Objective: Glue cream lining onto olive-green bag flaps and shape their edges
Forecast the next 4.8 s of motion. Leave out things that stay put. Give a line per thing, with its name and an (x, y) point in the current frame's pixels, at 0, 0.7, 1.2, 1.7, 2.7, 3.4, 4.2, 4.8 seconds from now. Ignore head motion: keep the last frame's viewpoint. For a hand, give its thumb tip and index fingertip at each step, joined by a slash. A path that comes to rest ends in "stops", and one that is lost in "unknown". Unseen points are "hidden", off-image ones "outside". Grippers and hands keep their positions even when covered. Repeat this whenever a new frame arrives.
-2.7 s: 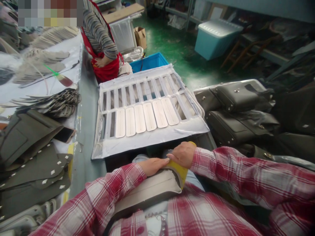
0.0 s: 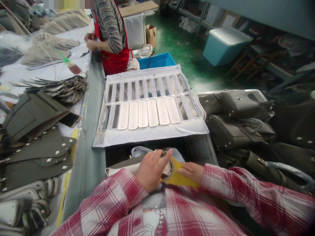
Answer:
yellow plastic scraper: hidden (171, 173) (210, 168) (174, 146) (179, 153) (129, 155) (112, 160) hidden
olive-green bag with cream-lined base: (138, 169) (135, 164) (139, 173) (138, 170) (142, 177) (135, 177) (130, 175) (113, 179)
left hand: (161, 174)/(171, 150) (156, 174)/(173, 155) (162, 185)/(160, 158) (161, 182)/(162, 159) (156, 191)/(158, 160) (86, 175)/(113, 164) (101, 178)/(111, 174) (105, 166)/(114, 159)

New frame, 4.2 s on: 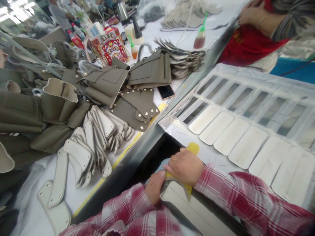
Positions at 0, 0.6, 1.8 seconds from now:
yellow plastic scraper: (185, 172) hidden outside
olive-green bag with cream-lined base: (197, 213) (180, 198) (204, 225)
left hand: (165, 177)/(169, 176) (181, 176)/(188, 174) (176, 178)/(181, 167)

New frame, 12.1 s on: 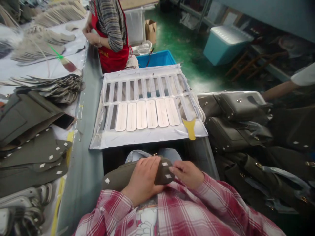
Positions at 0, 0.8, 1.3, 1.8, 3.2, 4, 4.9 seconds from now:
left hand: (163, 185)/(162, 160) (166, 183)/(162, 161) (166, 181)/(163, 161) (170, 181)/(166, 159) (164, 182)/(165, 172) (166, 182)/(168, 171) (165, 185)/(165, 175)

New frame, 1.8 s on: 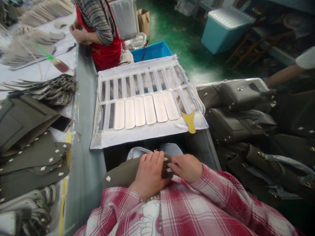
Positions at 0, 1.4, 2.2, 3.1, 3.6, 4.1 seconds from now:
olive-green bag with cream-lined base: hidden hidden hidden (143, 155) (136, 175) (127, 200)
olive-green oblong panel with studs: (138, 172) (140, 172) (139, 172) (139, 172) (128, 180) (127, 180)
left hand: (169, 174)/(164, 153) (163, 176)/(164, 166) (166, 176)/(167, 165) (165, 179)/(164, 169) (104, 190)/(103, 190) (99, 189)/(97, 197)
right hand: (169, 163)/(175, 168) (169, 163)/(175, 167) (170, 164)/(177, 169) (170, 163)/(178, 164) (145, 182)/(139, 159) (142, 186)/(136, 161)

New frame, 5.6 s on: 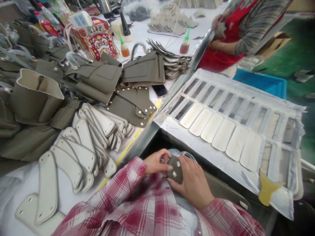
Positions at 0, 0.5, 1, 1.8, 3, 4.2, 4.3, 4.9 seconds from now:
olive-green oblong panel with studs: (209, 186) (208, 184) (209, 182) (211, 191) (211, 193) (212, 189) (214, 189) (206, 187)
left hand: (173, 168)/(170, 158) (176, 171)/(174, 160) (176, 166)/(176, 158) (191, 180)/(190, 157) (212, 212)/(215, 179) (213, 201)/(213, 178) (215, 202)/(214, 178) (186, 167)/(176, 162)
right hand: (170, 176)/(177, 158) (170, 176)/(177, 158) (176, 180)/(182, 158) (221, 217)/(250, 194) (210, 206)/(217, 183) (214, 206)/(220, 182) (215, 206)/(220, 182) (213, 208)/(222, 183)

